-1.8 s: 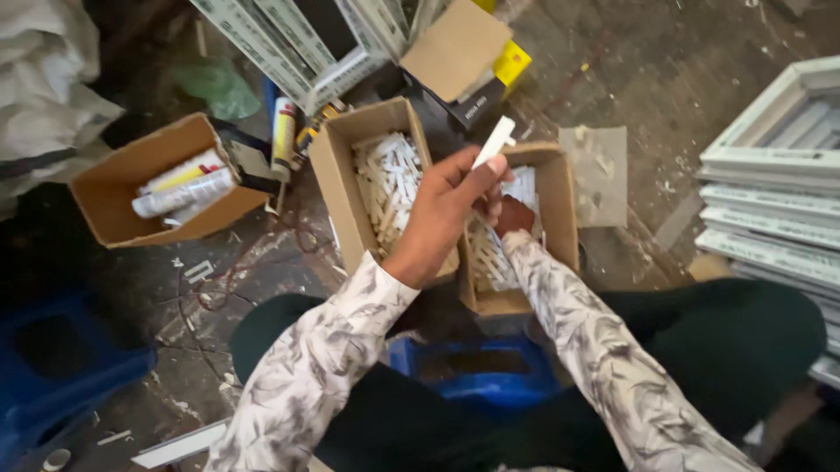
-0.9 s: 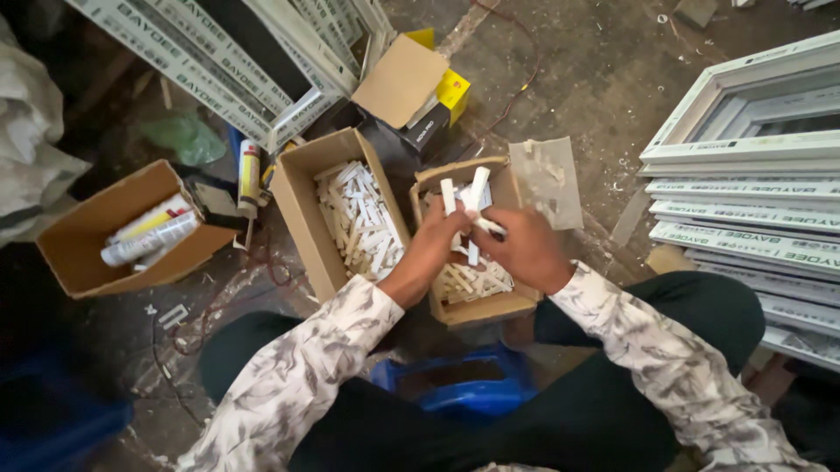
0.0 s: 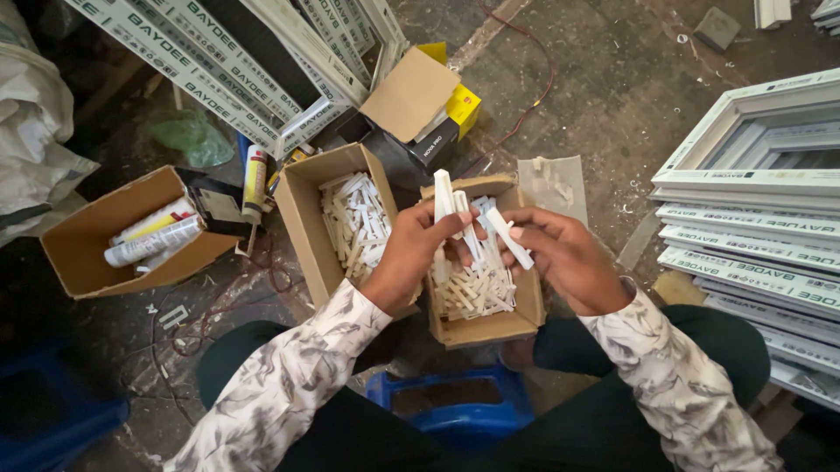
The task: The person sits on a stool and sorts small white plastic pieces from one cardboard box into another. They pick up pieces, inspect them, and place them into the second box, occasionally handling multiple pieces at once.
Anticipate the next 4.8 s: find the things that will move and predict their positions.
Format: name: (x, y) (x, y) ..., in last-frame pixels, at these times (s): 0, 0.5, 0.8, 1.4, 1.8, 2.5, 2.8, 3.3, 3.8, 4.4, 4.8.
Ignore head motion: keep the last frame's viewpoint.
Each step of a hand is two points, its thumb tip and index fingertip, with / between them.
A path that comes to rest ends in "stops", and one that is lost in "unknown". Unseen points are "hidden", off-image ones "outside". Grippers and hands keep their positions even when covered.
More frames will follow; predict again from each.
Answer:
white plastic piece: (444, 197) (436, 205) (424, 205) (436, 197) (430, 195) (427, 190) (429, 191) (431, 192) (429, 191) (442, 194) (441, 192)
white plastic cover piece: (509, 239) (505, 236) (500, 232) (491, 244) (484, 236) (485, 243) (490, 232) (489, 240) (495, 231) (510, 222) (499, 226)
slotted white plastic insert: (467, 226) (466, 234) (457, 235) (456, 241) (459, 236) (457, 220) (456, 214) (461, 223) (461, 224) (468, 224) (469, 228)
left hand: (466, 215)/(476, 221) (459, 225)/(468, 217) (449, 217)/(459, 219) (455, 215)/(465, 216) (454, 209)/(462, 210) (446, 204)/(457, 202) (449, 204)/(461, 200) (454, 207)/(462, 203) (450, 207)/(461, 201) (461, 212)/(468, 206) (461, 208)/(466, 200)
right hand: (520, 232)/(497, 223) (512, 226)/(485, 230) (499, 243)/(485, 233) (491, 240)/(475, 238) (483, 247)/(475, 223) (486, 251)/(483, 233) (491, 242)/(499, 225) (486, 248)/(496, 239) (498, 240)/(497, 223) (508, 234)/(508, 219) (495, 238)/(494, 216)

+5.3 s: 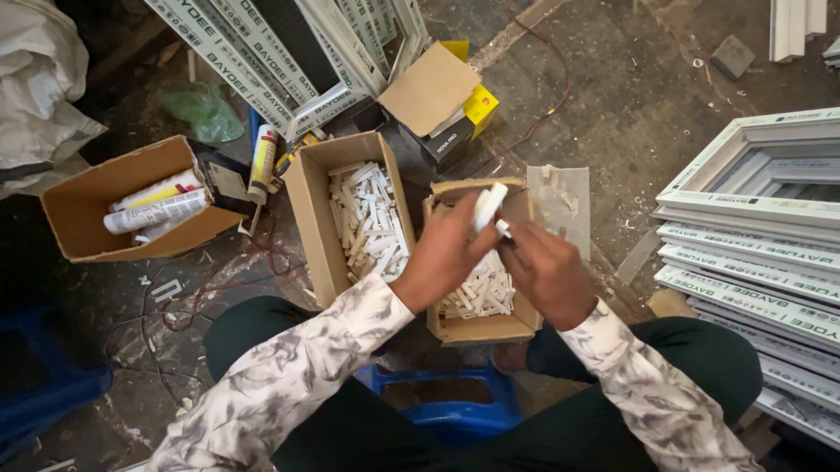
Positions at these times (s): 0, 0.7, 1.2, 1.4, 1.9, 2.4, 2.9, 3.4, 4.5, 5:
white plastic piece: (490, 207) (489, 223) (448, 181) (450, 181) (440, 195) (369, 162) (391, 164) (410, 171) (440, 209) (456, 221)
white plastic cover piece: (504, 229) (495, 222) (489, 216) (490, 218) (480, 228) (442, 306) hidden hidden hidden hidden
beige plastic piece: hidden hidden (455, 229) (455, 229) (398, 192) (346, 159) (370, 169) (372, 160) (417, 190) (435, 206)
left hand: (492, 226)/(490, 209) (506, 239)/(504, 230) (472, 188)/(490, 198) (475, 188)/(493, 197) (465, 200)/(476, 205) (364, 154)/(384, 168) (396, 173)/(401, 179) (419, 175)/(413, 153) (444, 201)/(456, 210) (459, 213)/(470, 219)
right hand: (501, 248)/(501, 219) (504, 252)/(505, 238) (506, 243)/(497, 256) (509, 245)/(498, 253) (498, 253)/(492, 243) (451, 317)/(454, 308) (477, 229)/(475, 217) (476, 260)/(483, 253) (499, 235)/(500, 222) (474, 265)/(474, 236)

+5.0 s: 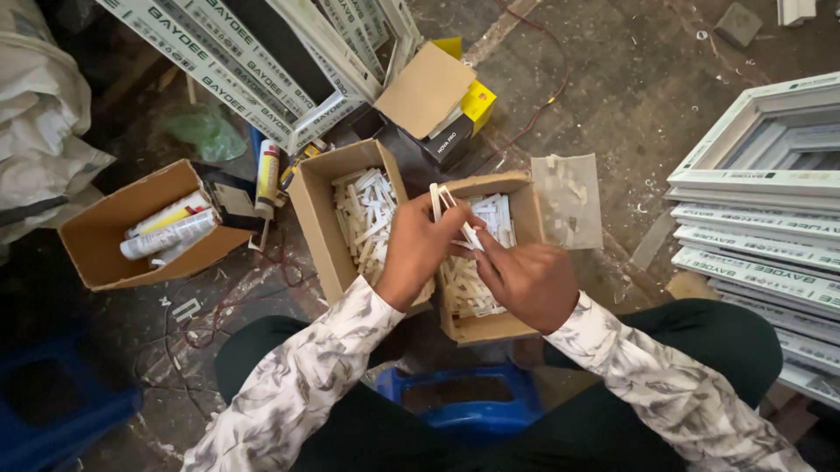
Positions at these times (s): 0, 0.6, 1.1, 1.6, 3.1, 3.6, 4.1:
white plastic piece: (458, 216) (469, 224) (476, 220) (465, 213) hidden hidden hidden
beige plastic piece: (436, 203) (462, 251) (453, 245) (438, 242) (368, 163) (386, 160) (420, 220)
left hand: (460, 208)/(472, 213) (465, 206)/(475, 217) (454, 193)/(478, 206) (435, 180)/(463, 196) (382, 163)/(397, 159) (403, 157)/(403, 144) (424, 175)/(443, 175)
right hand: (479, 259)/(477, 230) (480, 248)/(479, 215) (484, 246)/(512, 183) (492, 236)/(469, 225) (474, 236)/(466, 216) (463, 293)/(465, 270) (489, 261)/(495, 254)

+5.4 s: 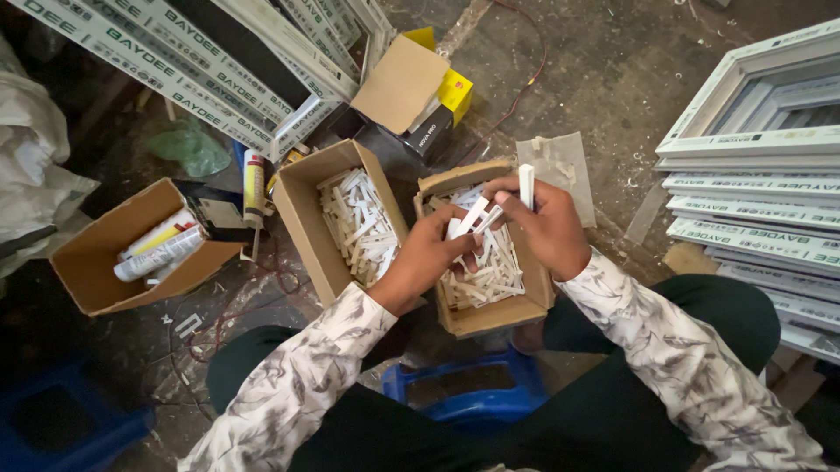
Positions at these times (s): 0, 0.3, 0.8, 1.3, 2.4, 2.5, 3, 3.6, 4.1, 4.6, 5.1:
white plastic clip piece: (471, 218) (464, 218) (463, 213) (454, 222) (458, 222) (458, 222) (455, 220) (455, 222) (476, 231) (453, 206) (457, 205)
white plastic piece: (526, 186) (505, 202) (525, 177) (502, 214) (491, 230) (491, 230) (501, 224) (479, 247) (496, 242) (512, 220) (514, 223)
left hand: (479, 237)/(479, 226) (479, 235)/(470, 218) (461, 209)/(468, 213) (468, 220)/(466, 210) (461, 219)/(460, 217) (461, 219)/(461, 216) (456, 221)/(460, 227) (455, 217)/(452, 227) (464, 205)/(477, 229) (423, 174)/(448, 191) (429, 179)/(454, 196)
right hand: (503, 197)/(491, 191) (480, 217)/(481, 205) (516, 191)/(507, 185) (482, 218)/(484, 203) (474, 242)/(473, 225) (476, 240)/(474, 224) (481, 231)/(480, 219) (468, 254)/(470, 231) (477, 237)/(483, 228) (475, 231)/(473, 214) (481, 231)/(477, 212)

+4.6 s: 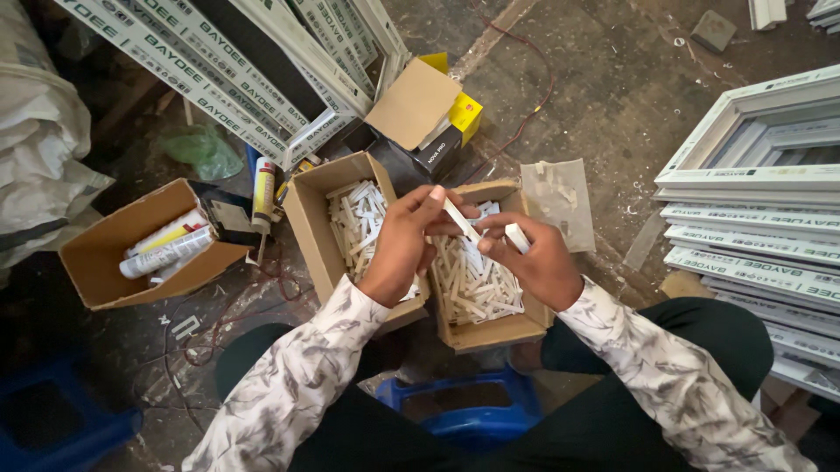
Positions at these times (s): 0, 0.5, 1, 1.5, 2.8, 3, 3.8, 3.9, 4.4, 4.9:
white plastic clip piece: (461, 220) (465, 219) (471, 228) (472, 240) (492, 235) (489, 234) (480, 234) (481, 234) (477, 241) (492, 225)
white plastic piece: (517, 237) (519, 240) (531, 248) (516, 252) (519, 228) (528, 220) (501, 246) (501, 246) (505, 246) (529, 226)
left hand: (435, 188)/(457, 206) (441, 192)/(464, 210) (466, 222)/(479, 222) (478, 258)/(476, 234) (480, 254)/(480, 248) (481, 245)/(483, 243) (483, 250)/(470, 248) (483, 253)/(469, 249) (481, 261)/(470, 258) (490, 257)/(483, 238)
right hand: (481, 245)/(479, 230) (486, 246)/(483, 228) (504, 246)/(502, 228) (515, 252)/(491, 230) (503, 225)/(498, 221) (506, 224)/(493, 221) (484, 247)/(490, 245) (484, 246)/(490, 247) (484, 251)/(486, 258) (504, 227)/(501, 243)

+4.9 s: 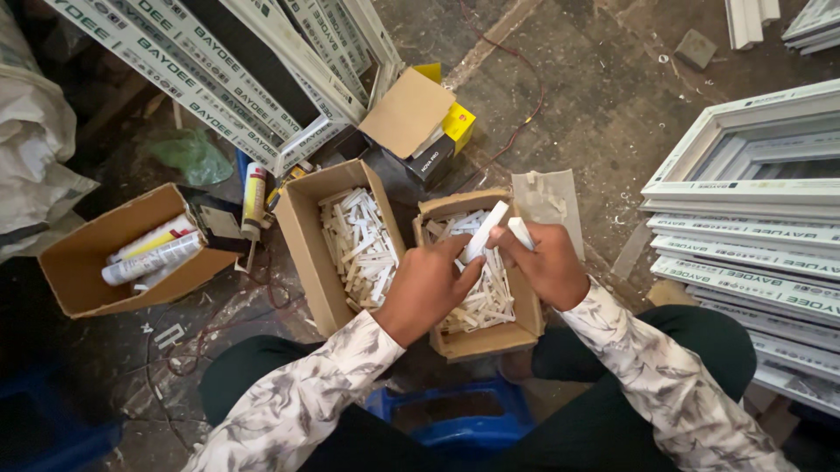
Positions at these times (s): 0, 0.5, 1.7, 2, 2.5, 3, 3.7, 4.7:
white plastic piece: (521, 233) (530, 231) (472, 249) (454, 273) (434, 239) (421, 210) (428, 221) (436, 226)
thin white plastic insert: hidden hidden hidden hidden (428, 266) (435, 263) (463, 246) (465, 243)
left hand: (483, 264)/(476, 245) (481, 265)/(476, 247) (376, 269)/(350, 246) (447, 261)/(451, 252) (426, 213)/(442, 229) (415, 205)/(419, 202) (424, 208)/(416, 221) (432, 219)/(425, 215)
right hand: (497, 234)/(493, 250) (506, 229)/(503, 250) (475, 253)/(454, 238) (457, 266)/(457, 251) (448, 282)/(430, 268) (458, 279)/(452, 296) (472, 258)/(466, 237) (471, 254)/(468, 232)

